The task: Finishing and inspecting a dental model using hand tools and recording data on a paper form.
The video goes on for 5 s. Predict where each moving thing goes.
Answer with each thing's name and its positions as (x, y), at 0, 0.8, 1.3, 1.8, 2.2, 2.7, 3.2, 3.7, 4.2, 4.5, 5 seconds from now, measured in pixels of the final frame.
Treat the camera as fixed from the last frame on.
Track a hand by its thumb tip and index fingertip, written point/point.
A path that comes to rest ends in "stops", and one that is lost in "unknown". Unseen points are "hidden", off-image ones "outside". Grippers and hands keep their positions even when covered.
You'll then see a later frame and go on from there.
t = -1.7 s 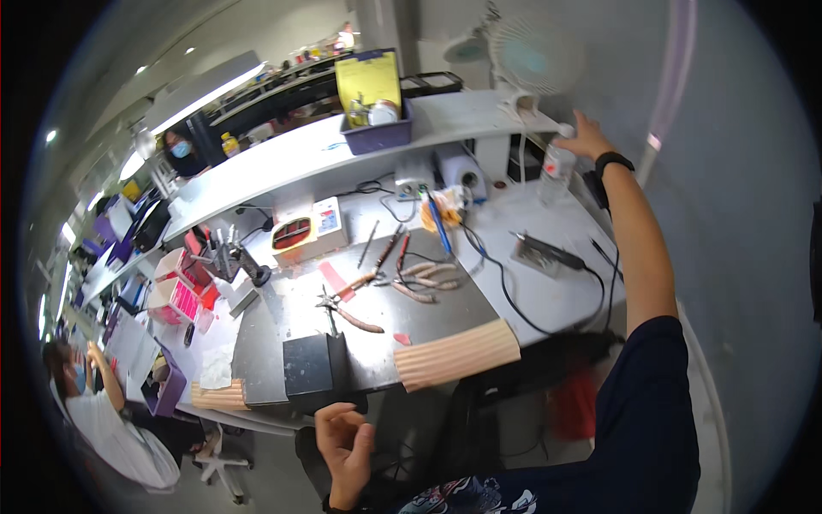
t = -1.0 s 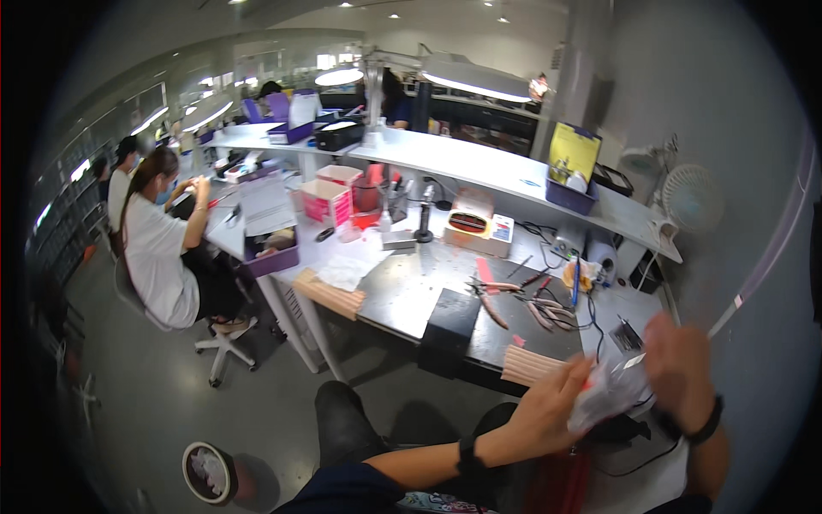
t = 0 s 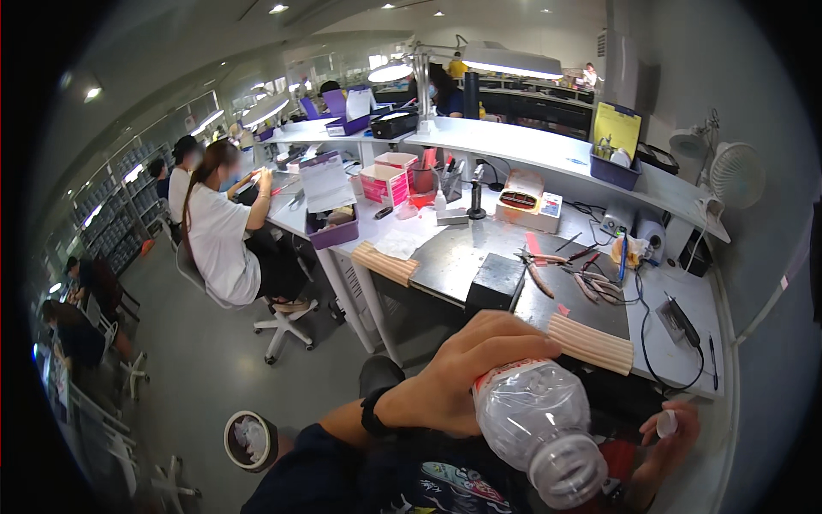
clear plastic water bottle: (534, 418) (488, 423) (472, 413) (453, 402) (448, 393) (470, 428) (504, 440) (448, 480) (484, 412) (496, 418) (724, 262)
white bottle cap: (667, 423) (645, 447) (637, 448) (632, 445) (628, 444) (618, 438) (579, 459) (498, 492) (521, 405) (536, 408) (743, 233)
left hand: (532, 411)/(553, 345) (520, 382)/(536, 392) unknown
right hand: (669, 444)/(678, 407) (655, 447)/(654, 428) (644, 444)/(638, 429) (639, 442)/(635, 427) (635, 442)/(631, 427) (622, 438)/(623, 421) (563, 470)/(584, 441) outside/(500, 505) (506, 409)/(512, 392) (501, 424)/(520, 392) (737, 229)/(748, 234)

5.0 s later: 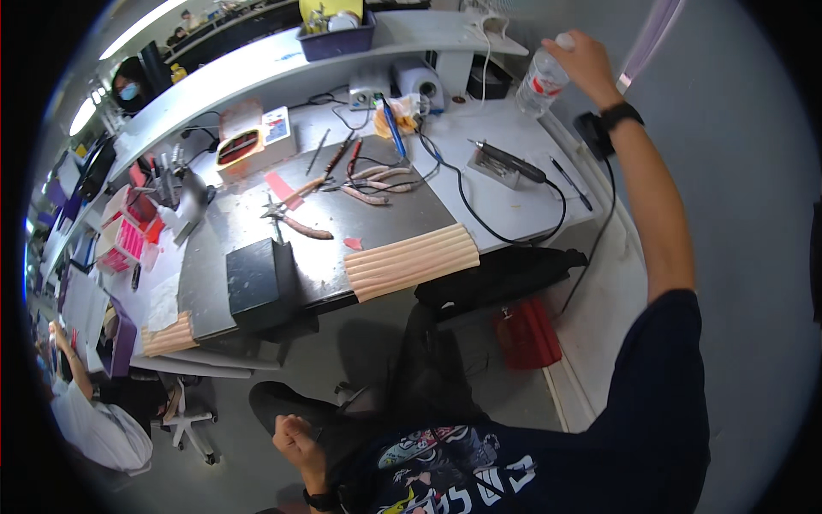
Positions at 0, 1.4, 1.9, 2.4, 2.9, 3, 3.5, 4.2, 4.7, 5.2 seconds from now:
clear plastic water bottle: (542, 81) (482, 53) (482, 53) (482, 53) (482, 53) (482, 53) (482, 53) hidden hidden hidden
white bottle cap: (565, 42) hidden (464, 9) (464, 9) (464, 9) (464, 9) (464, 9) hidden hidden hidden
purple tray with white paper form: (116, 342) (116, 342) (116, 342) (102, 332) (135, 348) (136, 362) (124, 370) outside hidden hidden
black waist bag with strap and cables: (495, 279) (489, 288) (452, 286) (409, 329) (360, 375) (315, 363) (229, 403) (186, 496) hidden hidden
left hand: (296, 413)/(304, 429) (187, 356)/(178, 338) (128, 384)/(130, 391) (98, 346)/(95, 348) (131, 359)/(133, 360) (135, 373)/(141, 377) (128, 390)/(136, 394) outside unknown
right hand: (545, 39)/(562, 41) (527, 308)/(528, 300) (587, 260)/(595, 257) (598, 278)/(629, 279) (558, 398)/(590, 395) (500, 453)/(546, 445) outside (162, 409)/(188, 417) outside/(142, 513) unknown

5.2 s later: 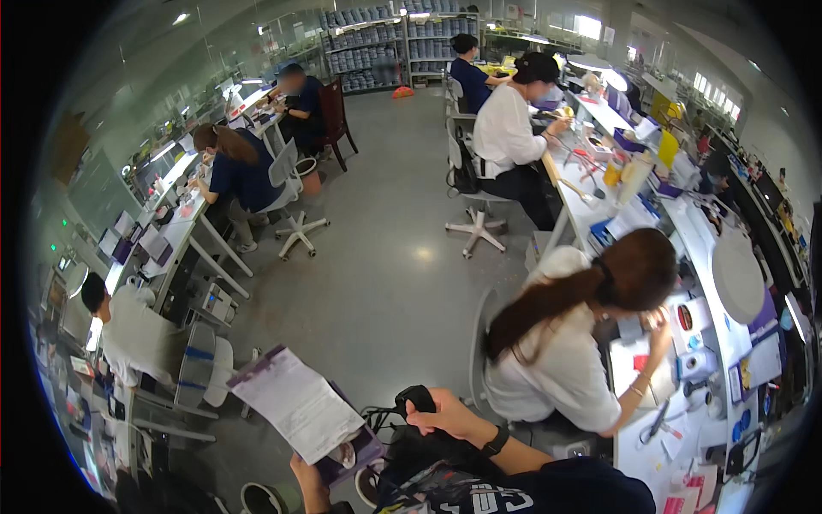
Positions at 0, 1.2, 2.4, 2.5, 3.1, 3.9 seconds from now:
purple tray with white paper form: (324, 427) (341, 138) (404, 76) (407, 75) (437, 79) (449, 97)
black waist bag with strap and cables: (417, 437) (390, 138) (427, 73) (428, 73) (442, 72) (437, 85)
left hand: (308, 443)/(310, 435) (330, 156)/(330, 162) (394, 83)/(395, 87) (396, 82)/(397, 86) (429, 83)/(430, 86) (444, 102)/(445, 105)
right hand: (409, 418)/(413, 415) (399, 133)/(401, 136) (428, 72)/(429, 74) (428, 71)/(429, 73) (439, 69)/(437, 70) (428, 73)/(427, 73)

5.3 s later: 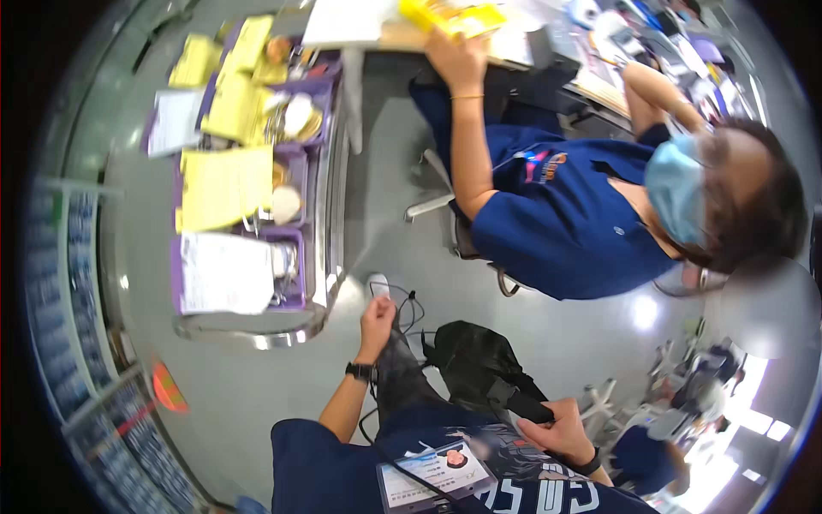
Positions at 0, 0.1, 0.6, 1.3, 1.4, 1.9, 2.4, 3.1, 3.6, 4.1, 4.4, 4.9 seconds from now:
black waist bag with strap and cables: (475, 364) (492, 378) (567, 474) (606, 459) (618, 439) (647, 383) (701, 384) (726, 366) (736, 328) (748, 298) (754, 283) (746, 276)
left hand: (388, 301)/(380, 289) (390, 302)/(390, 292) (438, 223)/(440, 212) (633, 366)/(629, 362) (658, 346)/(656, 342) (642, 331)/(641, 326) (703, 365)/(704, 361) (725, 364)/(726, 364) (738, 310)/(739, 306) (745, 277)/(746, 274) (738, 272)/(738, 268) (740, 287)/(738, 284)
right hand: (523, 422)/(541, 429) (532, 442)/(545, 447) outside (615, 460)/(608, 460) (627, 453)/(620, 453) (659, 409)/(654, 409) (704, 391)/(700, 394) (729, 363)/(726, 364) (742, 327)/(739, 331) (755, 291)/(754, 293) (754, 269)/(752, 270) (751, 269)/(750, 271)

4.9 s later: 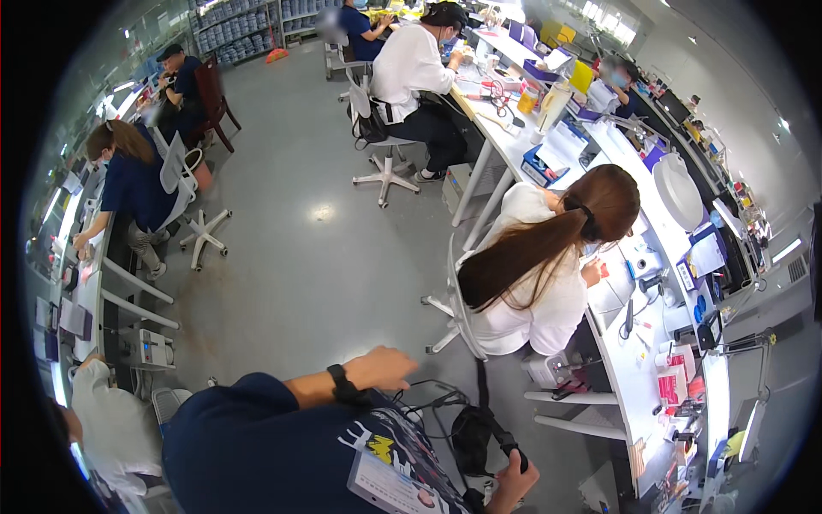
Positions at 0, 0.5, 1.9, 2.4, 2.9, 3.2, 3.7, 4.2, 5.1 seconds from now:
black waist bag with strap and cables: (473, 439) (414, 422) (406, 443) (509, 470) outside outside outside outside outside
left hand: (407, 393)/(411, 375) (333, 378)/(331, 359) (424, 445)/(455, 436) (523, 477)/(533, 468) (584, 483)/(590, 482) (629, 464)/(629, 462) outside outside (566, 509)/(563, 505)
right hand: (517, 452)/(509, 465) (459, 427)/(455, 438) (444, 451)/(441, 465) (529, 486)/(533, 487) outside unknown

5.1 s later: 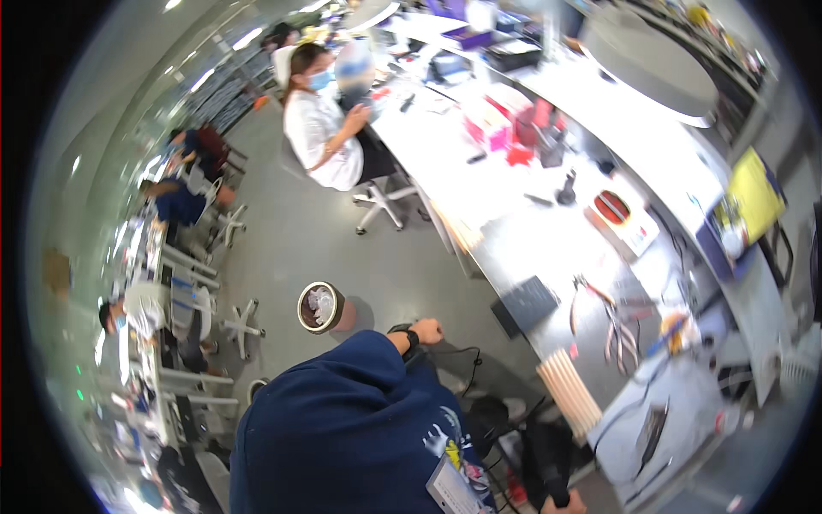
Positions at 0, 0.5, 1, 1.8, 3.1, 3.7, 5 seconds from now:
black waist bag with strap and cables: (546, 450) hidden hidden hidden hidden hidden (555, 422)
left hand: (439, 339)/(442, 338) (422, 323)/(425, 320) (350, 381)/(353, 382) (375, 375)/(376, 376) (438, 266)/(442, 257) (431, 214)/(429, 236) (280, 192)/(285, 167)
right hand: (552, 496)/(560, 496) (545, 477)/(552, 482) (556, 459)/(568, 464) (561, 458)/(573, 458) (548, 466)/(567, 478) (555, 443)/(577, 456) (476, 410)/(476, 404)

